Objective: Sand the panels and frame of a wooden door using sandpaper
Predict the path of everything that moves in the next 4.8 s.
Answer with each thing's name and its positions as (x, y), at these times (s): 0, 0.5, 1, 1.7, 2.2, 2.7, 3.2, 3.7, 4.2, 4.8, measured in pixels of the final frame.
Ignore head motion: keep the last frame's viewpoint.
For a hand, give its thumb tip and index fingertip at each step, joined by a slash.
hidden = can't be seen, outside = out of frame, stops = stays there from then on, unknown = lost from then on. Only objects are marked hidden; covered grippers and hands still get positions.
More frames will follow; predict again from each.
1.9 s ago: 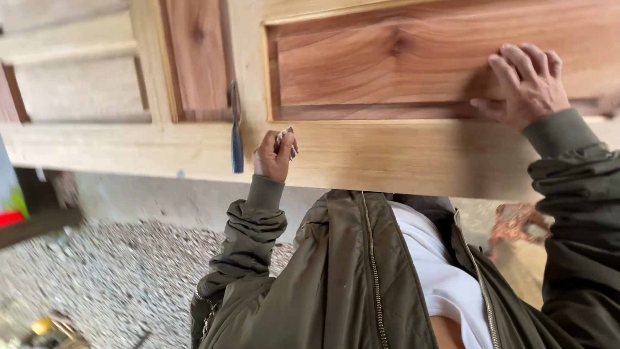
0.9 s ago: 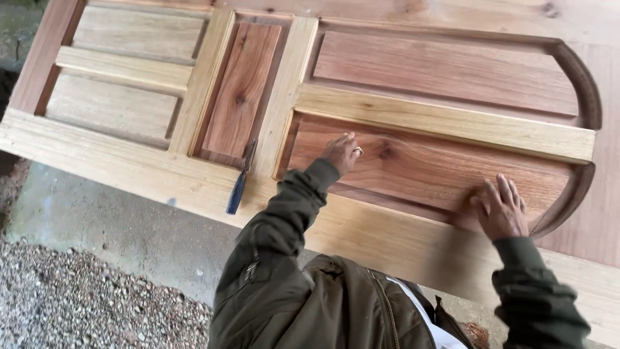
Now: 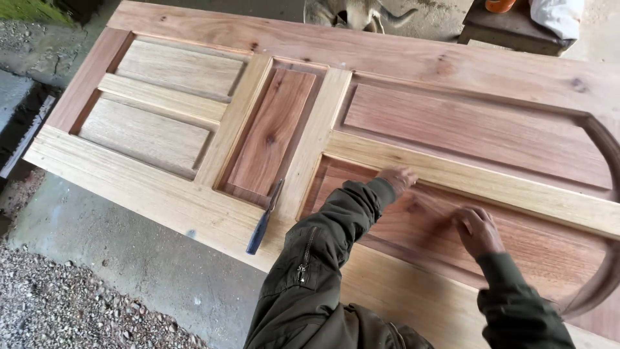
small folded piece of sandpaper: (414, 181) (435, 194) hidden hidden (369, 175) (337, 162) (455, 202) (573, 240) (452, 204) (339, 167)
left hand: (404, 182)/(409, 182) (439, 191)/(434, 188) (550, 229)/(549, 236) (465, 209)/(459, 210) (366, 177)/(367, 176) (337, 164)/(338, 166) (457, 203)/(450, 208) (569, 238)/(567, 241) (450, 204)/(449, 209) (339, 166)/(338, 172)
right hand: (457, 223)/(459, 210) (575, 321)/(600, 313) (571, 319)/(607, 313) (563, 318)/(591, 309) (563, 314)/(589, 306) (565, 316)/(596, 309) (570, 320)/(603, 311) (570, 318)/(604, 312) (574, 320)/(596, 315) (575, 321)/(597, 312)

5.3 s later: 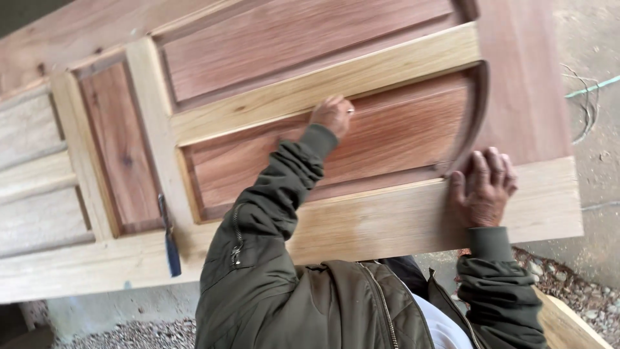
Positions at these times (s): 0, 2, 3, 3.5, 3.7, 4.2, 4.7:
small folded piece of sandpaper: (350, 111) (244, 130) (336, 115) (363, 110) (374, 107) (441, 98) (443, 95)
left hand: (351, 113)/(351, 113) (244, 132)/(243, 125) (332, 123)/(336, 115) (425, 102)/(438, 91) (359, 112)/(376, 106) (417, 98)/(444, 93) (416, 97)/(445, 90)

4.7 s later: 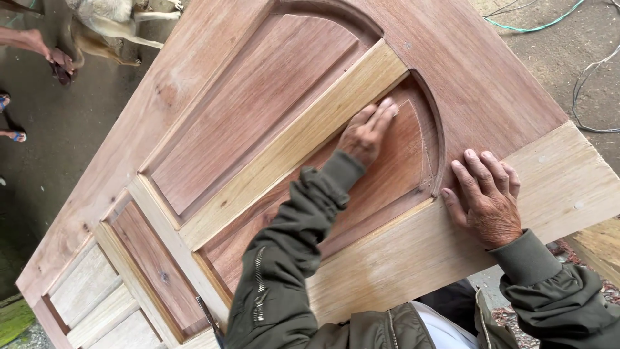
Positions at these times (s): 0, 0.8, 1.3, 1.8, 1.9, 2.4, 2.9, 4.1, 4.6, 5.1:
small folded piece of sandpaper: (394, 111) (414, 86) (418, 89) (418, 96) (395, 112) (381, 120) (376, 122) (340, 154) (323, 164) (324, 165)
left hand: (370, 124)/(393, 106) (401, 106)/(415, 86) (400, 103)/(418, 86) (397, 110)/(416, 92) (370, 123)/(394, 107) (359, 131)/(380, 116) (358, 134)/(375, 119) (324, 163)/(341, 153) (320, 173)/(322, 162) (322, 174)/(322, 161)

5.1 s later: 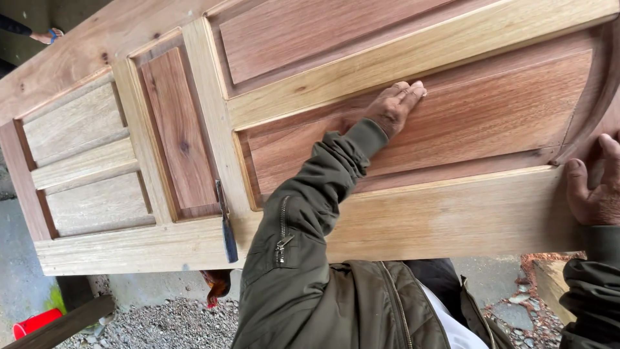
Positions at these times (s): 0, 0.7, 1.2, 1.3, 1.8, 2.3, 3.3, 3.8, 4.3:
small folded piece of sandpaper: (423, 93) (434, 91) (444, 86) (424, 83) (349, 104) (395, 94) (425, 83) (368, 102) (371, 100)
left hand: (414, 103)/(424, 88) (414, 94)/(434, 84) (440, 85)/(447, 85) (425, 84)/(429, 83) (349, 103)/(351, 103) (390, 95)/(391, 92) (427, 82)/(421, 83) (366, 103)/(365, 102) (368, 97)/(367, 98)
right hand: (576, 163)/(604, 138) (575, 163)/(605, 138) (577, 161)/(608, 137) (576, 160)/(607, 137) (577, 161)/(608, 136) (580, 159)/(611, 137) (581, 158)/(609, 138) (585, 161)/(609, 138) (533, 130)/(537, 115)

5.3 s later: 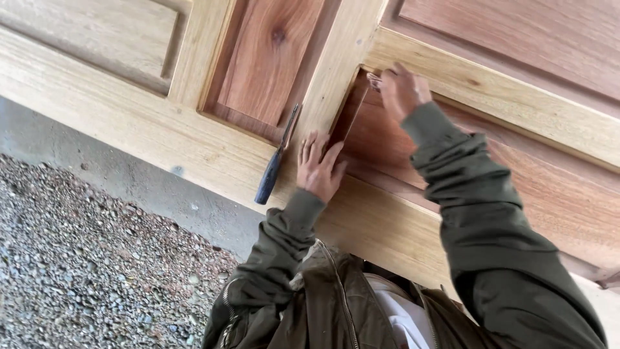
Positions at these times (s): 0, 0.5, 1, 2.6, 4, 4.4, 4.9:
small folded piece of sandpaper: (374, 80) (420, 100) (465, 114) (600, 169) (439, 112) (412, 101) (411, 104)
left hand: (344, 158)/(340, 139) (354, 156)/(341, 135) (354, 156)/(338, 137) (360, 156)/(345, 138) (353, 161)/(335, 139) stops
right hand: (398, 84)/(395, 87) (432, 100)/(434, 111) (472, 134)/(473, 126) (608, 168)/(611, 174) (447, 120)/(433, 107) (424, 109)/(411, 101) (429, 108)/(405, 97)

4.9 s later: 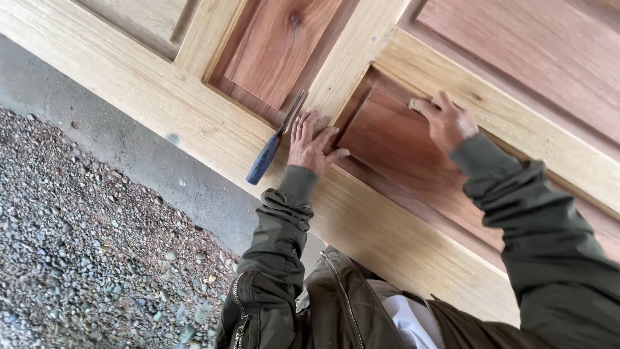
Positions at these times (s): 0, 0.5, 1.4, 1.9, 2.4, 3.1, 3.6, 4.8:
small folded piece of sandpaper: (414, 105) (468, 137) (452, 127) (588, 210) (456, 121) (516, 162) (405, 94) (367, 71)
right hand: (430, 112)/(409, 97) (495, 144)/(468, 135) (465, 134)/(459, 123) (593, 212)/(597, 220) (469, 132)/(466, 129) (530, 170)/(519, 162) (414, 107)/(412, 93) (384, 93)/(378, 77)

